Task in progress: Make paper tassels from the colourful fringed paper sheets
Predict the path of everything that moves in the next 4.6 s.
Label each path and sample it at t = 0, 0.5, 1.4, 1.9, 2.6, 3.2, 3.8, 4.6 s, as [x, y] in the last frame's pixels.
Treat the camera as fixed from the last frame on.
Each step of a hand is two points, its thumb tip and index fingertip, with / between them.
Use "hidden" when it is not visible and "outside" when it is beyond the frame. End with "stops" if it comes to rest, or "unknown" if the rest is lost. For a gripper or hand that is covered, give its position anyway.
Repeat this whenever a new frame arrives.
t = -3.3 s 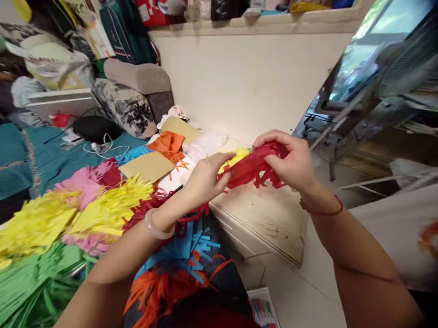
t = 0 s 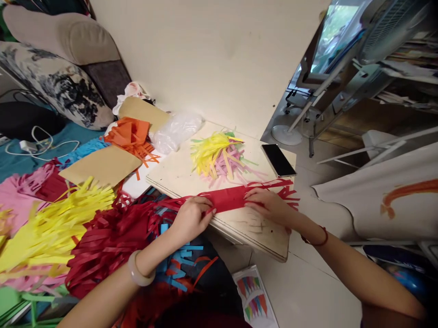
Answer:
red fringed paper sheet: [229, 198] [224, 198] [234, 194] [229, 192] [233, 190] [225, 188] [225, 193] [226, 192]
left hand: [214, 209]/[215, 216] [208, 198]/[205, 201] [223, 202]/[224, 197] [219, 200]/[219, 200] [215, 192]/[218, 190] [221, 191]/[222, 190] [213, 197]/[213, 198] [216, 196]/[218, 196]
right hand: [246, 203]/[243, 205] [236, 190]/[243, 195] [241, 192]/[242, 184] [241, 195]/[241, 198] [247, 180]/[255, 187] [226, 192]/[224, 189] [240, 193]/[242, 195] [244, 197]/[231, 194]

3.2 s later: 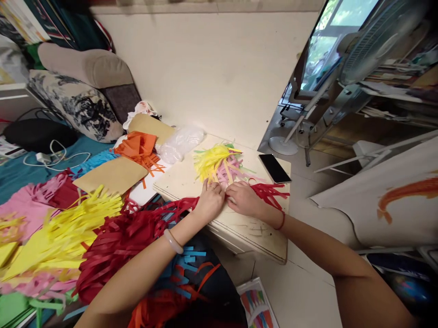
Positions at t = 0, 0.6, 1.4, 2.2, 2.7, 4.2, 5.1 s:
red fringed paper sheet: [227, 194] [226, 200] [227, 199] [227, 202] [226, 203] [211, 209] [166, 209]
left hand: [223, 197]/[223, 197] [216, 202]/[215, 204] [218, 202]/[220, 202] [218, 201]/[218, 204] [216, 200]/[215, 202] [197, 182]/[202, 182] [134, 182]/[145, 184]
right hand: [227, 198]/[225, 195] [240, 199]/[242, 201] [244, 203]/[232, 201] [237, 201]/[239, 202] [239, 201]/[241, 204] [197, 200]/[200, 205] [162, 140]/[164, 135]

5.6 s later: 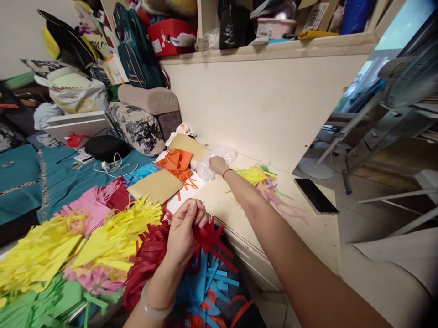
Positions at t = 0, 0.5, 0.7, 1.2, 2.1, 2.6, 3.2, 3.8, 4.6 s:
red fringed paper sheet: [207, 235] [213, 235] [212, 234] [228, 235] [233, 214] [239, 208] [236, 167] stops
stack of red fringed paper: [147, 258] [147, 258] [147, 258] [147, 258] [147, 258] [147, 258] [147, 258] [164, 258] [162, 258]
left hand: [196, 201]/[202, 209] [205, 201]/[210, 208] [203, 200]/[209, 203] [224, 207]/[224, 212] [237, 221]/[237, 206] [240, 215]/[242, 215] [179, 261]/[180, 261] [159, 258]/[157, 256] [168, 258]/[168, 258]

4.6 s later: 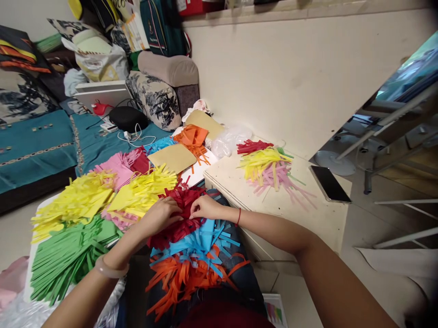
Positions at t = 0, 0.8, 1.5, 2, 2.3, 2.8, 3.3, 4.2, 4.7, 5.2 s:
stack of red fringed paper: [179, 215] [178, 218] [178, 218] [176, 215] [173, 216] [173, 216] [173, 215] [181, 208] [162, 207] [151, 212]
left hand: [183, 216]/[183, 216] [178, 212]/[175, 220] [178, 214]/[178, 220] [178, 214]/[177, 214] [177, 214]/[177, 215] [176, 211]/[177, 216] [178, 210]/[178, 215] [178, 197]/[177, 198] [168, 200]/[167, 192] [159, 198]/[161, 190]
right hand: [190, 217]/[192, 216] [191, 214]/[191, 215] [186, 218]/[186, 215] [183, 219]/[186, 215] [182, 219]/[187, 215] [182, 220]/[187, 216] [182, 220]/[188, 214] [204, 180]/[201, 177] [172, 194]/[166, 186] [166, 206]/[172, 197]

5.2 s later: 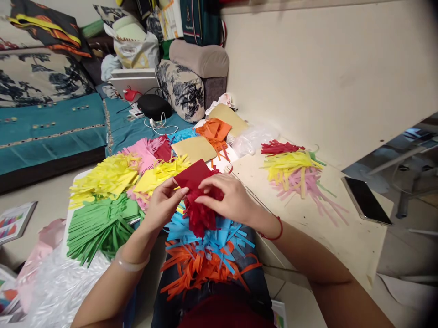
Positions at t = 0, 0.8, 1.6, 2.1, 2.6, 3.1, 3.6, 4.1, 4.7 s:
red fringed paper sheet: [194, 176] [195, 176] [205, 175] [205, 172] [217, 146] [347, 112] [342, 156] [333, 210] [239, 174]
stack of red fringed paper: [200, 202] [199, 201] [202, 208] [195, 209] [191, 200] [201, 199] [204, 215] [200, 207] [200, 207]
left hand: [189, 188]/[190, 181] [193, 191]/[189, 184] [189, 193]/[193, 188] [186, 188]/[193, 187] [167, 185]/[168, 182] [200, 208]/[206, 204] [225, 187]/[216, 171] [288, 205]/[301, 201] [222, 166]/[232, 161]
right hand: [197, 197]/[202, 190] [204, 189]/[203, 192] [216, 171]/[198, 159] [216, 157]/[199, 159] [233, 130]/[230, 135] [392, 88]/[385, 88] [369, 146]/[360, 139] [391, 214]/[368, 191] [262, 180]/[253, 189]

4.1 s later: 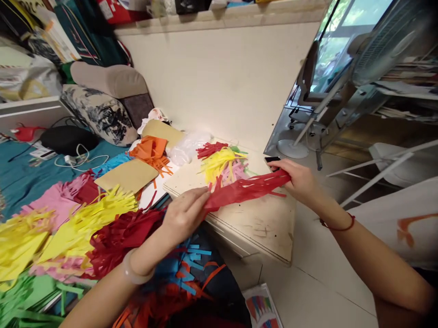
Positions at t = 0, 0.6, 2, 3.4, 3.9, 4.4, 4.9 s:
red fringed paper sheet: [243, 190] [149, 192] [238, 212] [232, 206] [235, 204] [234, 203] [232, 203]
left hand: [204, 203]/[212, 195] [108, 195]/[122, 186] [239, 227]/[238, 226] [217, 207]/[220, 201] [227, 215]/[230, 210] [232, 212]/[230, 208] [221, 209]/[221, 209]
right hand: [281, 177]/[265, 165] [186, 186]/[182, 198] [248, 241]/[239, 215] [239, 199]/[254, 209] [246, 206]/[243, 199] [235, 211]/[234, 209] [244, 205]/[244, 207]

